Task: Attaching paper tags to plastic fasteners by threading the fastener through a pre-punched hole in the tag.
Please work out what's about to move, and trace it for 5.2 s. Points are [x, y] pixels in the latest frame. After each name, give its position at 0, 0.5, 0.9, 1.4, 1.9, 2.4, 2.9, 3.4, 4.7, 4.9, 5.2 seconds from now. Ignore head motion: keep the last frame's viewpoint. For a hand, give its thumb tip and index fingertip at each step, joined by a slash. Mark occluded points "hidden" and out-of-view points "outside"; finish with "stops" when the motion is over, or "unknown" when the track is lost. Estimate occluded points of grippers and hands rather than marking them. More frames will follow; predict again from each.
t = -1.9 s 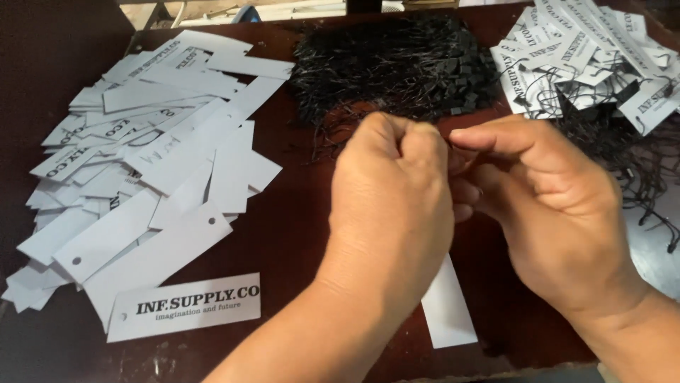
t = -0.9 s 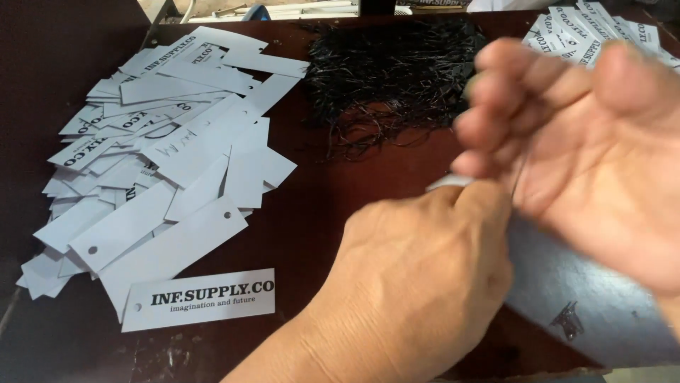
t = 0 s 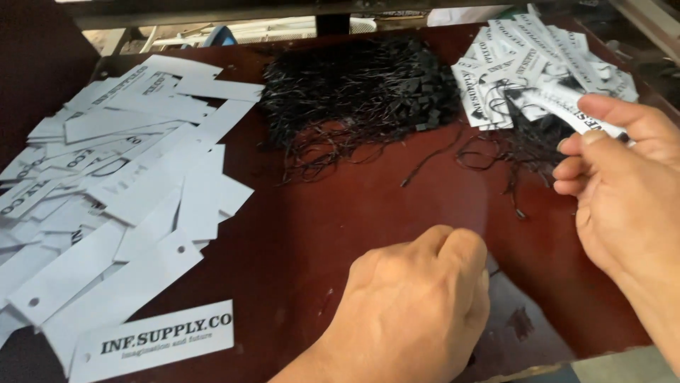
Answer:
white printed paper tag: [576, 113] [562, 62] [586, 44] [562, 67] [547, 71] stops
black string fastener: [542, 176] [537, 165] [543, 154] [539, 155] [544, 161] hidden hidden hidden hidden hidden hidden
left hand: [464, 263]/[452, 282] [467, 267]/[452, 283] [451, 279]/[445, 296] [461, 284]/[444, 296] [459, 277]/[455, 285] [462, 261]/[448, 283] [192, 243]/[192, 228] [180, 178]/[143, 166] [150, 163]/[137, 141] [138, 147]/[132, 129] [239, 156]/[221, 149]
right hand: [590, 137]/[587, 104] [588, 92]/[578, 69] [572, 105]/[589, 73] [580, 91]/[596, 62] [585, 111]/[615, 72] [505, 129]/[495, 109] [488, 136]/[479, 116] [470, 150]/[461, 132] [443, 144]/[423, 140] [483, 104]/[468, 94] [470, 120]/[457, 111]

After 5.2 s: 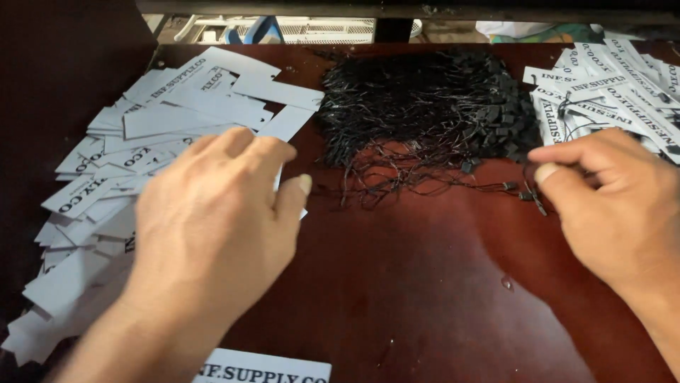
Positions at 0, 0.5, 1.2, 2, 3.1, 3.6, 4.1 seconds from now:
white paper tag with INF.SUPPLY.CO logo: [257, 371] [257, 371] [257, 371] [220, 307] [224, 318] stops
black string fastener: [483, 188] [483, 188] [488, 192] [510, 181] [573, 177] [655, 192] [605, 317]
left hand: [297, 181]/[277, 170] [232, 164]/[241, 152] [367, 167]/[363, 167] [246, 256]/[226, 278] [519, 186]/[527, 169] [371, 159]/[374, 179] [503, 246]/[501, 213]
right hand: [550, 166]/[536, 153] [499, 192]/[486, 169] [505, 185]/[520, 197] [531, 176]/[533, 163] [551, 157]/[542, 144] [649, 158]/[649, 150] [524, 274]/[516, 221]

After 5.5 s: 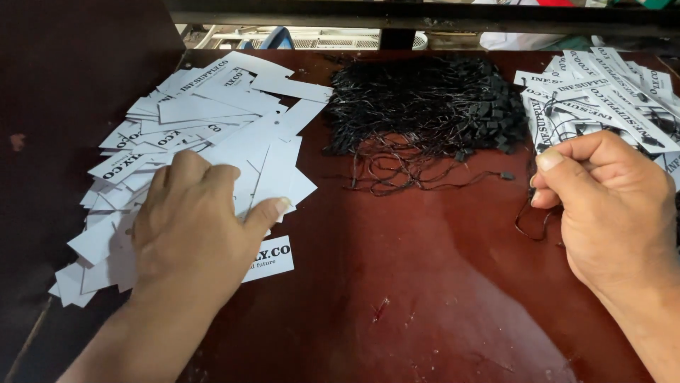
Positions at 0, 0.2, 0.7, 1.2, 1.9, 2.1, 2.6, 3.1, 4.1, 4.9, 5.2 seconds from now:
black string fastener: [528, 202] [525, 196] [537, 189] [546, 196] [544, 204] [547, 203] [543, 197] [550, 197] [587, 170] [574, 177] [587, 174]
white printed paper tag: [275, 178] [275, 178] [279, 164] [272, 172] [267, 141] [290, 151] [366, 132] [457, 162] [539, 190] [527, 237] [526, 246]
left hand: [277, 206]/[228, 186] [263, 179]/[235, 168] [280, 175]/[249, 180] [274, 185]/[245, 155] [246, 152]/[246, 124] [259, 183]/[290, 140] [350, 154]/[372, 146] [439, 185]/[463, 150] [544, 205]/[540, 181] [535, 199]/[553, 213] [536, 173]/[543, 215]
right hand: [546, 154]/[546, 160] [542, 156]/[542, 162] [545, 156]/[546, 163] [547, 155]/[545, 165] [546, 156]/[546, 165] [545, 157]/[543, 165] [544, 158]/[540, 166] [536, 168]/[536, 175] [543, 182]/[536, 193] [531, 183]/[538, 185] [523, 191]/[531, 191]

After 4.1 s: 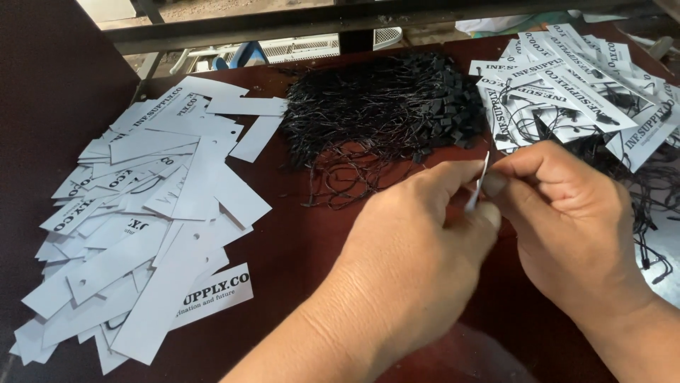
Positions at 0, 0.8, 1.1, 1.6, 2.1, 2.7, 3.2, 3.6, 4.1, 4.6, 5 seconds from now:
black string fastener: [493, 181] [484, 188] [484, 189] [494, 186] [485, 179] [470, 150] [503, 200] [505, 203] [548, 201] [544, 219] [544, 219]
white printed paper tag: [476, 194] [467, 245] [469, 253] [476, 254] [493, 269] [525, 205] [553, 91] [542, 116] [566, 92] [564, 82] [564, 85]
left hand: [479, 210]/[484, 181] [469, 205]/[495, 214] [470, 177]/[484, 218] [464, 187]/[477, 201] [449, 190]/[442, 190] [333, 144]/[344, 144] [420, 251]/[418, 261] [408, 232]/[404, 244] [451, 281]/[461, 271] [419, 287]/[422, 294] [422, 291]/[421, 301]
right hand: [493, 179]/[487, 190] [482, 181]/[489, 182] [473, 190]/[482, 189] [473, 190]/[473, 194] [491, 190]/[469, 199] [517, 184]/[499, 145] [562, 136]/[562, 143] [563, 150]/[573, 151] [579, 149]/[596, 132] [620, 90]/[642, 60] [622, 100]/[628, 68]

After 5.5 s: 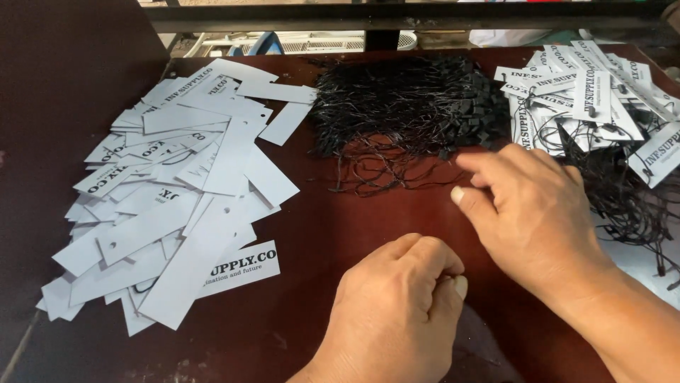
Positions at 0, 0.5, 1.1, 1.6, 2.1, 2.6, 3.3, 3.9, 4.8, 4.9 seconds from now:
black string fastener: [441, 184] [451, 186] [452, 199] [486, 194] [518, 198] [457, 212] [437, 227] [438, 226] [475, 187] [475, 188]
white printed paper tag: [232, 154] [232, 154] [232, 154] [232, 154] [232, 154] [232, 154] [242, 145] [233, 121] [457, 217] [461, 215]
left hand: [448, 278]/[449, 283] [455, 280]/[450, 283] [454, 275]/[452, 281] [436, 199]/[439, 204] [375, 173]/[390, 179] [446, 207]/[444, 188] [257, 161]/[194, 170] [188, 170]/[217, 146] [445, 237]/[467, 190] [447, 234]/[466, 190]
right hand: [462, 193]/[460, 169] [478, 186]/[481, 180] [479, 188]/[489, 194] [510, 167]/[513, 179] [550, 149]/[543, 157] [451, 227]/[460, 215] [467, 200]/[468, 206] [470, 199]/[469, 207] [494, 190]/[494, 195] [490, 192]/[489, 197]

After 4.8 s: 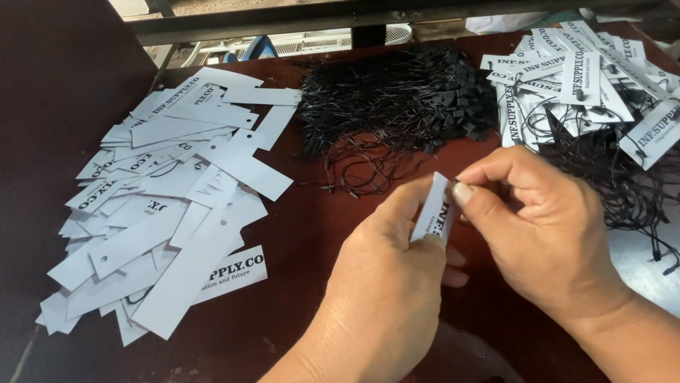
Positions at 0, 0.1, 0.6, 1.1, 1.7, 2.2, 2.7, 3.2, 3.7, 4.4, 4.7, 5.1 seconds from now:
black string fastener: [454, 183] [454, 184] [446, 194] [447, 200] [430, 216] [515, 181] [614, 155] hidden hidden hidden hidden hidden
white printed paper tag: [431, 215] [436, 213] [431, 210] [467, 279] [500, 174] [659, 53] [626, 58] [586, 94] stops
black string fastener: hidden hidden hidden hidden hidden hidden hidden [402, 175] [402, 175] [410, 186] [420, 172] [423, 161]
left hand: [421, 236]/[447, 186] [423, 233]/[446, 186] [433, 230]/[444, 188] [431, 209]/[427, 226] [401, 214]/[412, 234] [418, 244]/[415, 250] [446, 250]/[430, 266] [427, 266]/[423, 279] [431, 269]/[418, 282] [429, 264]/[418, 282] [430, 264]/[421, 279] [429, 260]/[423, 275]
right hand: [473, 185]/[474, 189] [470, 187]/[469, 192] [458, 196]/[457, 198] [451, 206]/[441, 206] [456, 217]/[449, 198] [657, 76]/[638, 86] [667, 65]/outside [451, 169]/[437, 155] [427, 181]/[422, 147] [443, 171]/[446, 181] [455, 161]/[455, 163] [463, 157]/[449, 155]

